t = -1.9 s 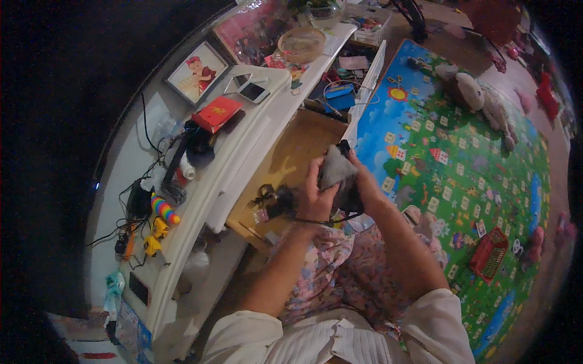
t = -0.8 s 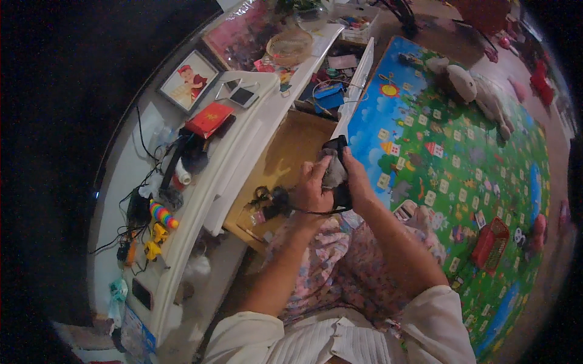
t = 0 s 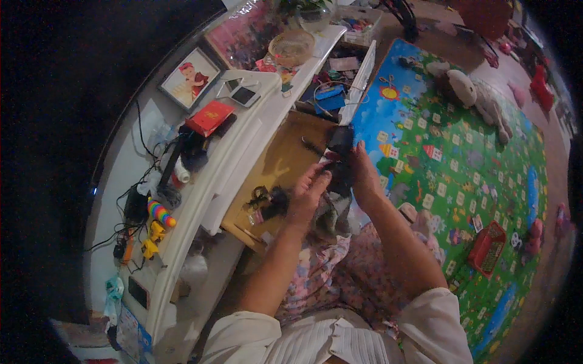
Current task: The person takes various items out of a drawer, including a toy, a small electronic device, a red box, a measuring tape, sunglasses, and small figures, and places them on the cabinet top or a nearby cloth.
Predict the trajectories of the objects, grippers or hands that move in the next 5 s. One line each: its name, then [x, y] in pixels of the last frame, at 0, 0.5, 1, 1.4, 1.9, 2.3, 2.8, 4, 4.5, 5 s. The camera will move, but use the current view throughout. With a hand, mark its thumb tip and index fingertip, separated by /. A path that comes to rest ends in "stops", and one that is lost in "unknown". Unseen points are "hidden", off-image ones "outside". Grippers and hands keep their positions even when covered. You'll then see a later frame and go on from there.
gray cleaning cloth: [325, 216] [332, 193] [339, 189] [330, 181] [326, 191] [334, 190] [336, 185] [302, 180] [352, 158] [326, 158]
black sunglasses: [340, 159] [274, 149] [320, 155] [280, 160] [158, 231] [135, 235] hidden hidden hidden hidden
dark headlamp with silver reflector: [281, 200] [281, 200] [281, 200] [281, 200] [281, 200] [281, 200] [281, 200] hidden [337, 188] [333, 188]
left hand: [331, 172]/[335, 165] [281, 164]/[283, 161] [307, 170]/[304, 160] [278, 175]/[277, 167] [160, 236]/[158, 231] [145, 235]/[137, 234] [274, 210]/[274, 199] [301, 185]/[309, 174] [327, 181]/[339, 176] [313, 174]/[322, 158]
right hand: [362, 144]/[340, 146] [336, 172]/[331, 165] [326, 173]/[334, 167] [329, 169]/[334, 153] [323, 178]/[327, 163] [334, 176]/[338, 160] [343, 165]/[343, 155] [318, 180]/[316, 162] [368, 148]/[358, 146] [326, 180]/[333, 146]

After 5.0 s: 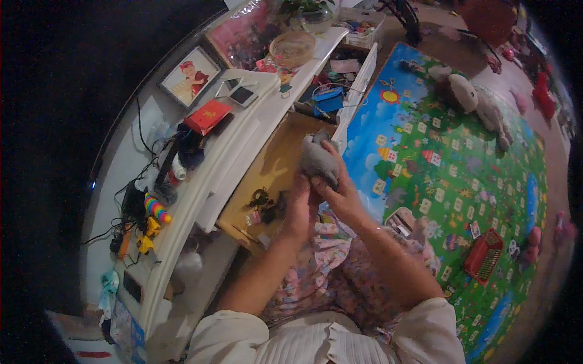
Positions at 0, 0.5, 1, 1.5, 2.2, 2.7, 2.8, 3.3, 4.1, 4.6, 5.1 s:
gray cleaning cloth: [319, 160] [332, 169] [347, 163] [333, 163] [332, 169] [333, 179] [332, 179] [323, 184] [320, 186] [312, 185] [302, 188]
dark headlamp with silver reflector: [325, 190] [320, 190] [308, 184] [320, 190] [302, 177] [301, 188] [269, 187] [170, 187] stops
small dark trinket: hidden hidden hidden hidden hidden hidden hidden hidden [254, 199] [254, 199] [295, 201]
left hand: [305, 175]/[314, 159] [303, 174]/[308, 170] [288, 175]/[301, 168] [326, 195]/[318, 177] [312, 186]/[294, 170] [305, 195]/[293, 179] [270, 196]/[257, 185] [183, 193]/[173, 198] [223, 207]/[218, 204] [254, 203]/[250, 201] [297, 198]/[300, 187]
right hand: [318, 182]/[326, 148] [334, 170]/[331, 158] [360, 162]/[363, 149] [335, 161]/[334, 152] [329, 177]/[329, 164] [341, 161]/[333, 160] [341, 158]/[331, 161] [326, 168]/[322, 169] [323, 172]/[319, 173] [314, 172]/[312, 173] [294, 191]/[295, 178]

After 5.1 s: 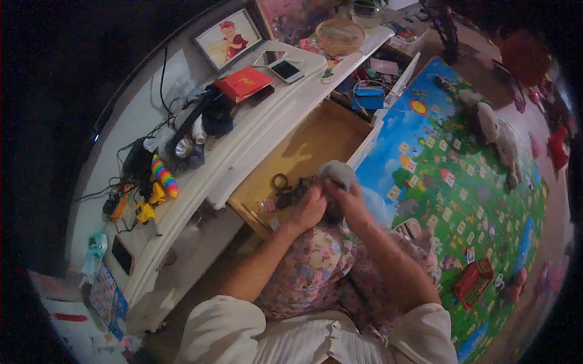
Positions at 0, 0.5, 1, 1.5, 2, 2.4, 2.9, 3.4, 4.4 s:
gray cleaning cloth: [336, 182] [365, 179] [351, 191] [355, 188] [354, 190] [348, 191] [358, 175] [382, 168] [385, 173]
small dark trinket: [322, 193] [272, 194] [153, 161] hidden hidden hidden hidden hidden hidden
small black clip-like piece: hidden hidden hidden hidden [303, 197] [302, 194] [344, 181] [362, 145] [362, 175]
left hand: [327, 190]/[331, 179] [266, 195]/[272, 196] [158, 162]/[151, 162] [295, 194]/[291, 190] [290, 197]/[288, 192] [303, 196]/[299, 180] [351, 183]/[349, 167] [369, 156]/[361, 150] [372, 182]/[375, 171]
right hand: [329, 183]/[331, 169] [373, 156]/[367, 154] [355, 171]/[351, 166] [358, 171]/[355, 168] [356, 175]/[352, 173] [347, 181]/[346, 176] [358, 176]/[356, 161] [398, 156]/[382, 152] [384, 169]/[381, 158]

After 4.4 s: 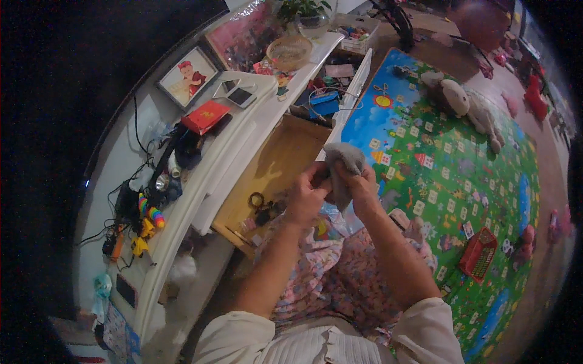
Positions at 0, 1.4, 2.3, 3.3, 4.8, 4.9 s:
gray cleaning cloth: [343, 169] [326, 181] [313, 192] [311, 193] [321, 189] [314, 193]
small black clip-like piece: [322, 177] [293, 161] hidden hidden hidden hidden
left hand: [332, 181]/[332, 170] [295, 176]/[293, 167] [210, 215]/[205, 210] [255, 212]/[255, 210] [174, 216]/[174, 215] [143, 227]/[146, 224]
right hand: [339, 165]/[336, 156] [326, 176]/[325, 158] [308, 187]/[308, 174] [306, 188]/[308, 176] [315, 173]/[314, 175] [310, 181]/[307, 183]

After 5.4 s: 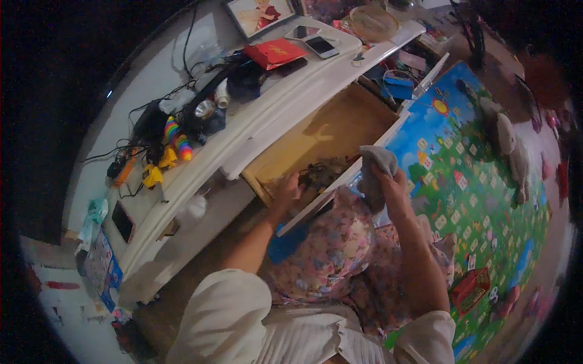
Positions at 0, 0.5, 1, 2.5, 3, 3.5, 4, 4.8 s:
gray cleaning cloth: [376, 176] [363, 174] [390, 172] [392, 163] [394, 174] [368, 172] [370, 174] [361, 172]
key bunch with black fob: [308, 178] [312, 165] [379, 177] [377, 200] [359, 200] [168, 125] [169, 125] [180, 143]
left hand: [300, 182]/[298, 177] [307, 171]/[313, 167] [374, 188]/[375, 167] [384, 183]/[387, 182] [365, 181]/[363, 169] [171, 124]/[163, 118] [170, 125]/[156, 114] [286, 184]/[289, 178]
right hand: [377, 169]/[375, 161] [365, 168]/[360, 161] [384, 162]/[382, 151] [390, 162]/[386, 150] [422, 145]/[404, 137] [377, 160]/[367, 152] [378, 165]/[371, 159] [367, 164]/[360, 161]

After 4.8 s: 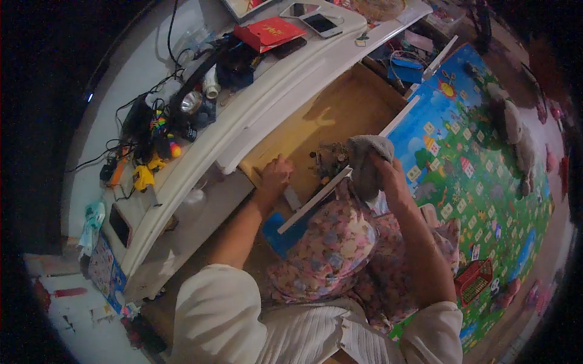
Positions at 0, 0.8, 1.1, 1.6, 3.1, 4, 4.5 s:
gray cleaning cloth: [368, 165] [359, 170] [356, 174] [366, 170] [405, 159] [390, 171] [397, 163]
small clear pink packet: hidden [271, 180] [175, 167] [168, 170] stops
small white rectangular device: [292, 198] [292, 198] [292, 198] [292, 198] [376, 159] [388, 174] [387, 176]
left hand: [288, 173]/[290, 167] [276, 182]/[270, 165] [175, 170]/[167, 167] [204, 177]/[201, 169] [378, 169]/[376, 157] [382, 182]/[372, 153] [382, 179]/[374, 155]
right hand: [375, 157]/[367, 151] [358, 167]/[362, 144] [357, 170]/[359, 150] [363, 166]/[367, 147] [435, 136]/[417, 125] [405, 150]/[384, 142] [393, 156]/[386, 141]

